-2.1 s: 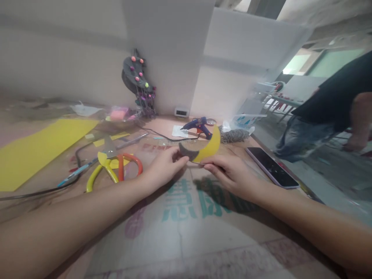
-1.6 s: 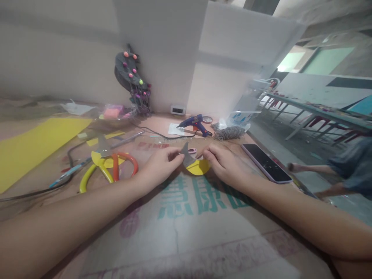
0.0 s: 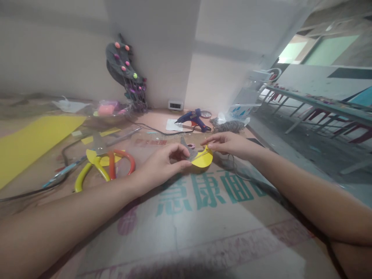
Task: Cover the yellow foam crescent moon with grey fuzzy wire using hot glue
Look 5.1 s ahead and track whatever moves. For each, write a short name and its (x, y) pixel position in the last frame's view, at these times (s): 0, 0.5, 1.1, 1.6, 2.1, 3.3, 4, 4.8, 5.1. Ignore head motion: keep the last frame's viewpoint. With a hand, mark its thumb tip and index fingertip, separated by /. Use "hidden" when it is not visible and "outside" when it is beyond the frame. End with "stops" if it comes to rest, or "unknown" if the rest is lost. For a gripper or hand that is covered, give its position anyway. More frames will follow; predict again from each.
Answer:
yellow foam crescent moon: (201, 160) (196, 165) (198, 172) (200, 170) (199, 171) (197, 176) (198, 174) (201, 170) (200, 169)
grey fuzzy wire strand: (205, 149) (200, 157) (202, 155) (197, 153) (207, 142) (195, 163) (195, 160) stops
left hand: (192, 163)/(188, 158) (185, 154)/(187, 155) (183, 158)/(185, 158) (180, 157)/(185, 157) (180, 158)/(185, 158) (182, 158)/(182, 157) (182, 156)/(182, 158) (185, 166)/(188, 155) (189, 153)/(187, 141)
right hand: (206, 147)/(201, 147) (204, 154)/(201, 155) (204, 148)/(204, 150) (198, 151)/(191, 144) (217, 132)/(212, 127) (200, 162)/(196, 162) (201, 156)/(196, 157) (196, 161)/(192, 159) (197, 160)/(192, 157)

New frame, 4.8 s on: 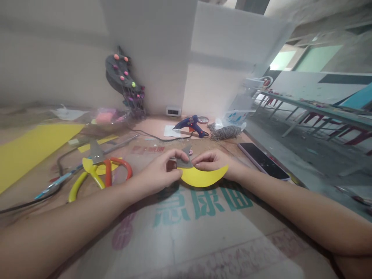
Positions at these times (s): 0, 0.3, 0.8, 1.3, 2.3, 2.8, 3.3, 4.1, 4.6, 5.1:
yellow foam crescent moon: (199, 177) (198, 176) (198, 178) (199, 175) (199, 176) (198, 184) (199, 192) (200, 191) (201, 191) (198, 186)
grey fuzzy wire strand: (193, 166) (193, 164) (194, 166) (194, 164) (194, 164) (197, 162) (197, 176) (197, 169) stops
pink thread snips: (189, 152) (189, 152) (189, 152) (189, 152) (189, 152) (189, 152) (189, 152) (186, 155) (190, 154) (213, 151)
left hand: (182, 173)/(186, 162) (186, 160)/(185, 147) (188, 162)/(182, 172) (188, 160)/(186, 169) (188, 162)/(186, 171) (188, 166)/(183, 174) (189, 171)/(185, 179) (190, 168)/(182, 179) (190, 170)/(186, 178) (187, 167)/(185, 175)
right hand: (194, 168)/(190, 165) (195, 167)/(190, 164) (193, 169)/(189, 167) (194, 166)/(190, 165) (195, 165)/(192, 164) (198, 155)/(191, 159) (189, 167)/(190, 172) (196, 158)/(195, 155) (198, 155)/(197, 153) (215, 142)/(209, 135)

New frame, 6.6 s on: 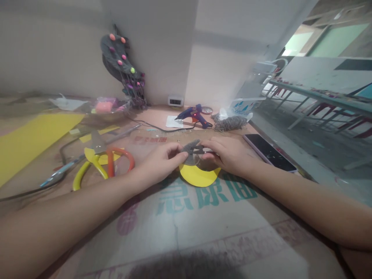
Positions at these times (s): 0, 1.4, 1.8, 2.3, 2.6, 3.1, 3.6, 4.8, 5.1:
yellow foam crescent moon: (196, 175) (200, 173) (200, 176) (201, 177) (200, 174) (201, 175) (203, 166) (199, 165) (201, 151)
grey fuzzy wire strand: (201, 162) (201, 162) (198, 159) (197, 160) (197, 159) (197, 157) (197, 152) (201, 162) (203, 149)
pink thread snips: (203, 150) (200, 143) stops
left hand: (189, 154)/(185, 161) (190, 152)/(185, 161) (191, 153)/(189, 161) (192, 154)/(186, 162) (190, 152)/(186, 159) (189, 150)/(183, 159) (189, 151)/(189, 156) (195, 156)/(190, 163) (187, 147)/(183, 155)
right hand: (202, 155)/(199, 146) (204, 142)/(199, 142) (198, 159)/(193, 154) (198, 158)/(197, 157) (196, 157)/(197, 159) (195, 160)/(198, 159) (204, 141)/(197, 147) (198, 151)/(199, 154) (205, 139)/(204, 142)

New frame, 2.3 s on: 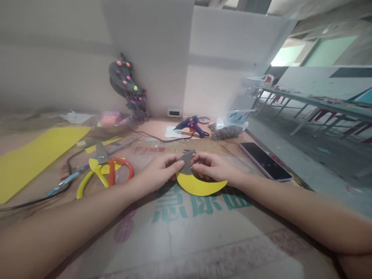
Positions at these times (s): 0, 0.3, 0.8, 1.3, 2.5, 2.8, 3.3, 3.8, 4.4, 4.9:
yellow foam crescent moon: (195, 185) (195, 183) (196, 183) (198, 175) (193, 174) (196, 160) (192, 174) (184, 179) (185, 187) (189, 187)
grey fuzzy wire strand: (192, 169) (192, 168) (191, 166) (192, 161) (195, 171) (197, 158) (193, 171) (188, 175) (191, 182) (194, 182)
left hand: (187, 163)/(182, 171) (185, 161)/(182, 168) (184, 159)/(179, 168) (184, 160)/(184, 165) (189, 166)/(185, 171) (182, 156)/(179, 165) (187, 161)/(183, 170) (186, 159)/(175, 173) (190, 169)/(180, 178) (186, 162)/(182, 170)
right hand: (192, 167)/(192, 166) (190, 166)/(192, 168) (190, 169)/(193, 168) (198, 151)/(192, 156) (192, 160)/(194, 163) (199, 149)/(199, 152) (191, 161)/(193, 163) (190, 168)/(193, 174) (192, 165)/(193, 169) (197, 153)/(196, 162)

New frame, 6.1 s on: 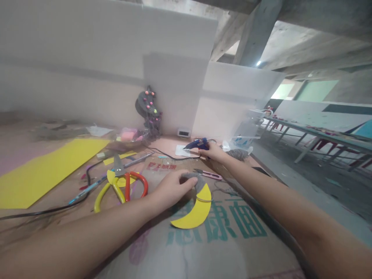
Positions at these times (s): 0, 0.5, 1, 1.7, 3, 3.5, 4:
yellow foam crescent moon: (201, 207) (200, 205) (197, 194) (195, 196) stops
blue hot glue gun: (199, 144) (208, 137) (241, 174) (228, 188) (225, 192) (226, 189) (225, 194)
left hand: (199, 179)/(197, 184) (198, 178)/(195, 185) (193, 171)/(189, 176) stops
right hand: (198, 149)/(199, 146) (203, 146)/(204, 149) (227, 180)/(227, 182) (218, 196)/(222, 197) (215, 198)/(218, 196) (215, 193)/(211, 187) (214, 199)/(217, 197)

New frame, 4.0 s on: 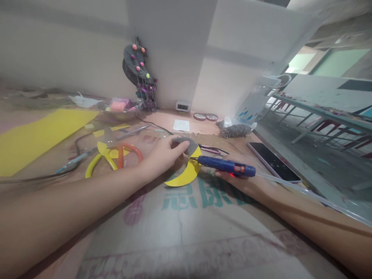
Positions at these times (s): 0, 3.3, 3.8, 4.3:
blue hot glue gun: (225, 165) hidden hidden (232, 148)

